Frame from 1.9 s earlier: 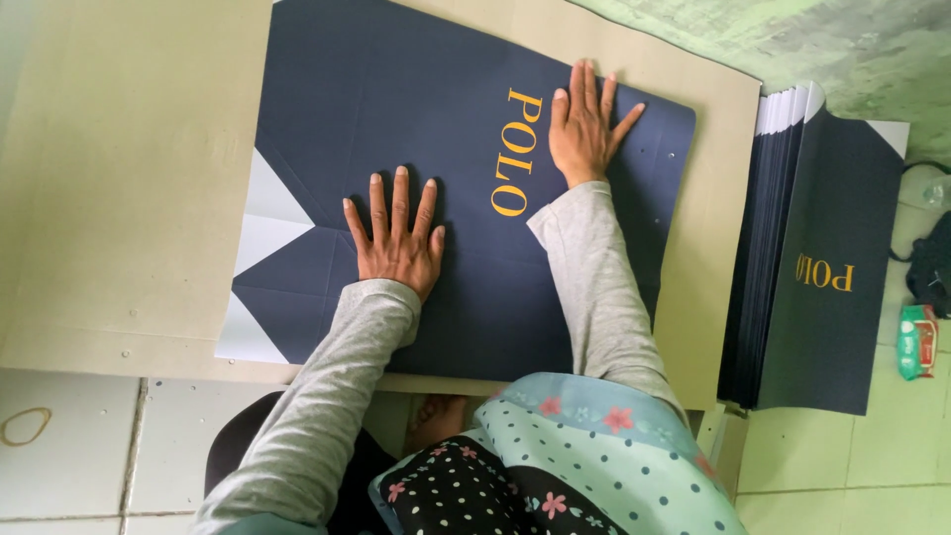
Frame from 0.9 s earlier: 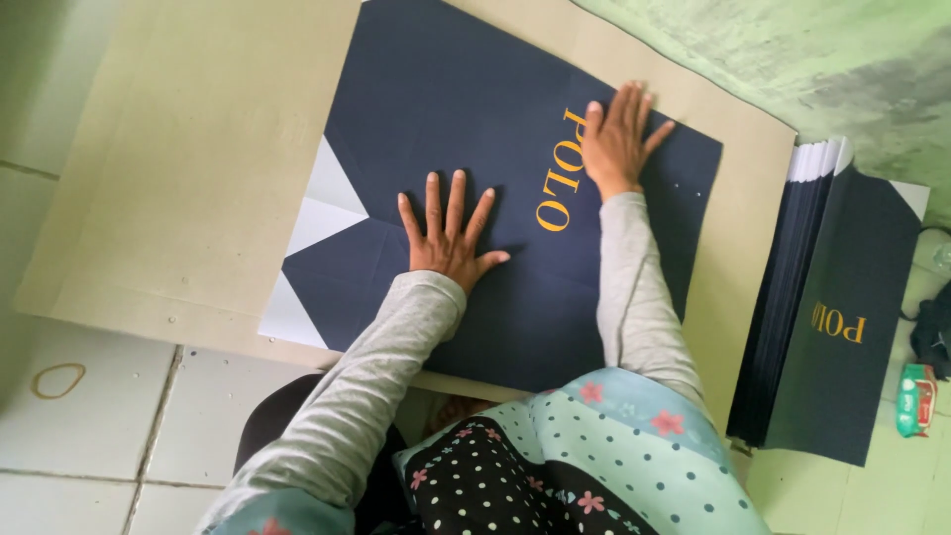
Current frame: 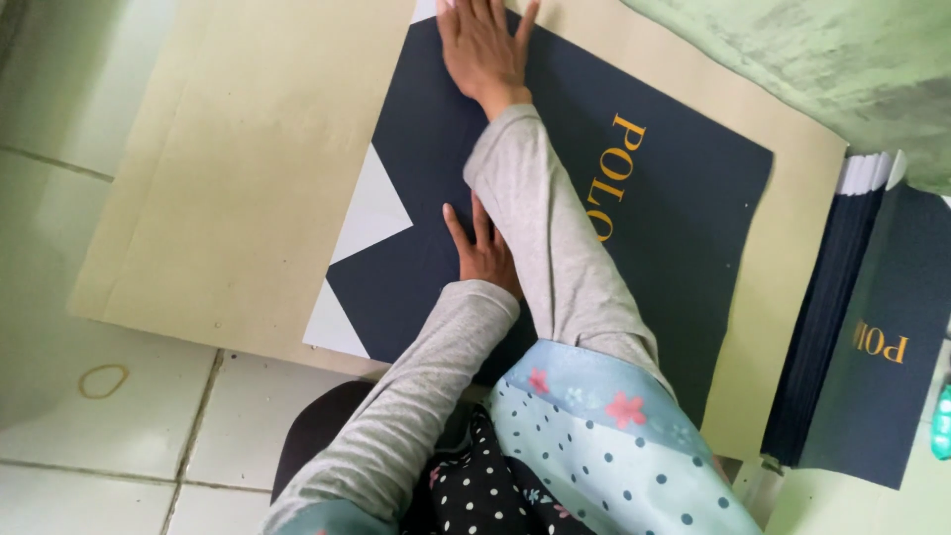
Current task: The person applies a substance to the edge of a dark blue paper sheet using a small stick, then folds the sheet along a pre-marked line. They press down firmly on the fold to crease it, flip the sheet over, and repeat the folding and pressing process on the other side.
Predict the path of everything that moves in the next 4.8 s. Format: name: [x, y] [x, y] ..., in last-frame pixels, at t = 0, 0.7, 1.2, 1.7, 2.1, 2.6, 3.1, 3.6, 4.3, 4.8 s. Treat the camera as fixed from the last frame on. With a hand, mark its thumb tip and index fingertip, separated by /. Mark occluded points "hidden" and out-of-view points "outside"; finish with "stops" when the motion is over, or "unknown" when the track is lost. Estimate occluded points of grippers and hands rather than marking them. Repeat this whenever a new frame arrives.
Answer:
dark blue POLO paper bag sheet: [557, 223] [538, 208] [540, 241] [537, 243] [550, 243] [560, 252] [540, 289] [542, 295] [545, 305] [547, 304]
left hand: [531, 258]/[517, 199] [545, 266]/[536, 196] [519, 270]/[517, 217] [511, 317]/[525, 247] [510, 304]/[526, 258] [507, 302]/[520, 301] [484, 330]/[510, 310] [405, 337]/[442, 323] [396, 331]/[426, 322] [400, 329]/[427, 321]

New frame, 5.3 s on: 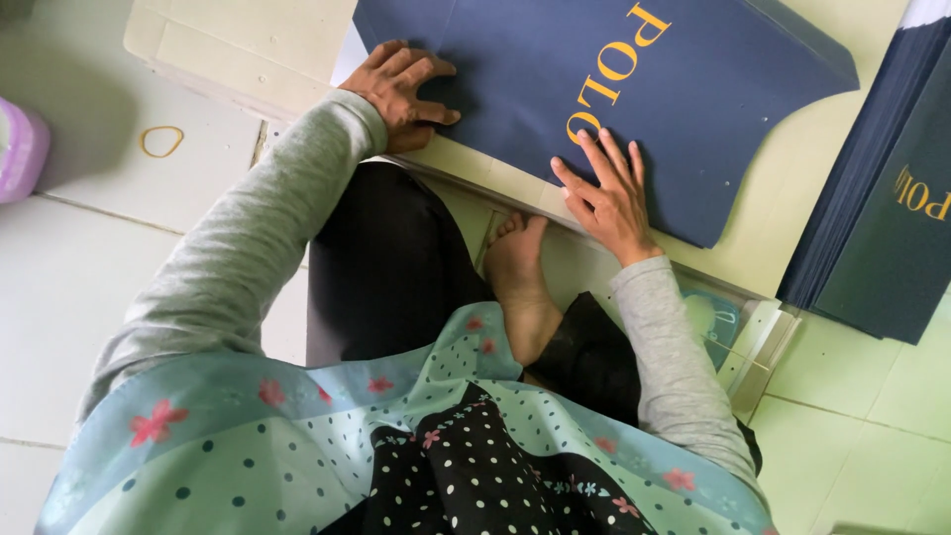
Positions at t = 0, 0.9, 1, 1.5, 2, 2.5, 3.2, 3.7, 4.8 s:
dark blue POLO paper bag sheet: [580, 86] [584, 82] [582, 81] [573, 78] [566, 78] [562, 79] [570, 64] [573, 69] [588, 65]
left hand: [430, 133]/[453, 117] [513, 164]/[555, 149] [513, 163]/[555, 148] [516, 161]/[559, 147] [513, 161]/[556, 147] [499, 162]/[541, 131] [393, 111]/[414, 47] [380, 116]/[407, 50] [392, 112]/[410, 72]
right hand: [567, 188]/[553, 163] [591, 195]/[591, 154] [594, 197]/[594, 157] [594, 195]/[602, 149] [659, 213]/[680, 172] [534, 160]/[559, 108] [455, 132]/[461, 76] [477, 156]/[471, 109] [501, 157]/[485, 116]

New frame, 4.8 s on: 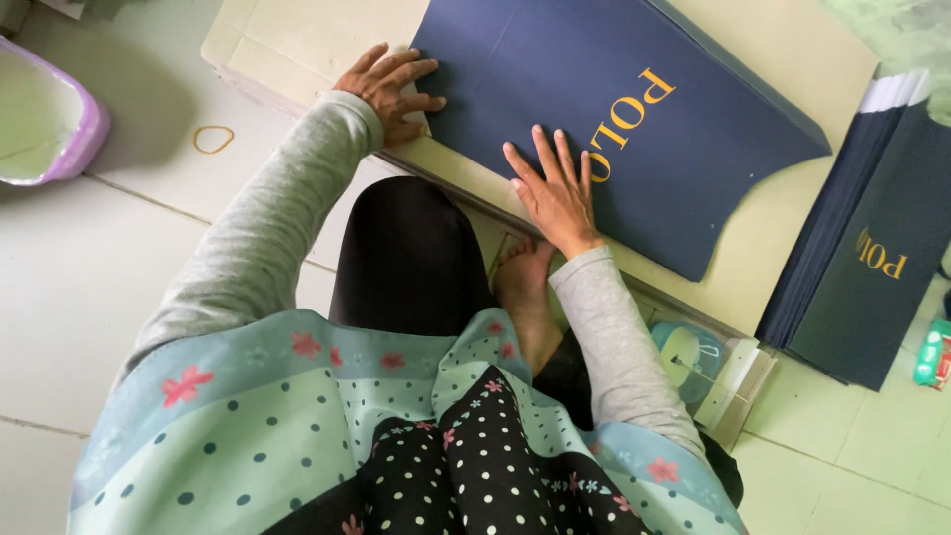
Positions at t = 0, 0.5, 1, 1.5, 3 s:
dark blue POLO paper bag sheet: [602, 116] [672, 108] [643, 130] [653, 120] [595, 97]
left hand: [427, 138]/[446, 107] [600, 264]/[583, 240] [564, 132]/[591, 86] [566, 223]/[577, 169] [467, 150]/[488, 107]
right hand: [520, 186]/[510, 150] [606, 199]/[619, 171] [631, 255]/[624, 224] [667, 225]/[668, 195] [561, 173]/[552, 145]

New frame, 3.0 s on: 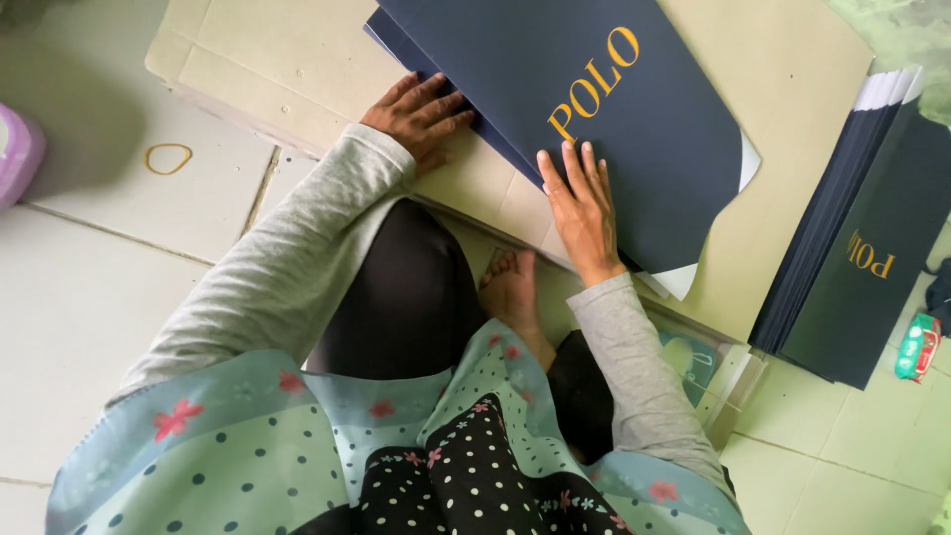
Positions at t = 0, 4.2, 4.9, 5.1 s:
left hand: [450, 160]/[472, 114] [396, 58]/[411, 20] [392, 59]/[389, 49] [391, 51]/[388, 53]

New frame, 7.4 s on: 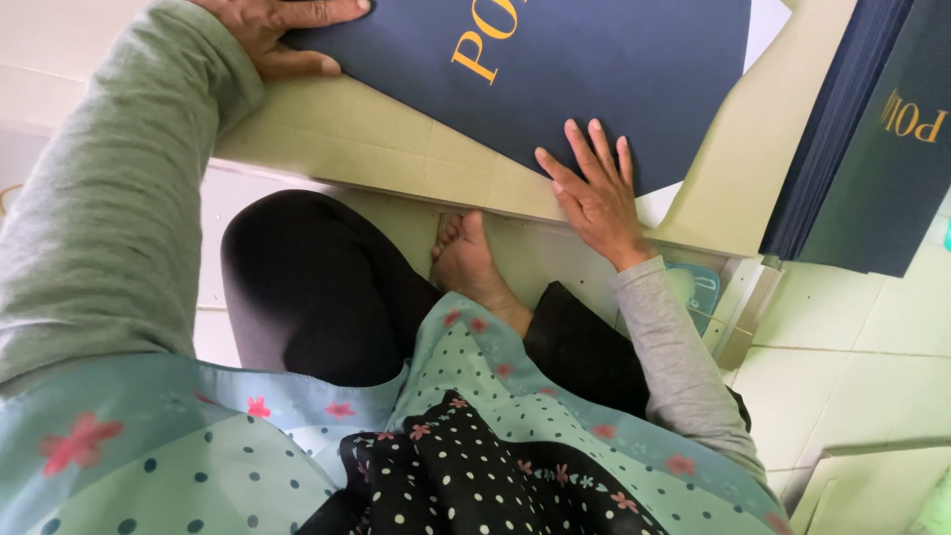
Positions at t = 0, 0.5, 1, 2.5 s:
dark blue POLO paper bag sheet: [528, 52] [512, 43] [495, 10] [472, 13]
right hand: [560, 182]/[540, 151] [589, 203]/[572, 164] [365, 93]/[321, 54] [325, 54]/[285, 6]

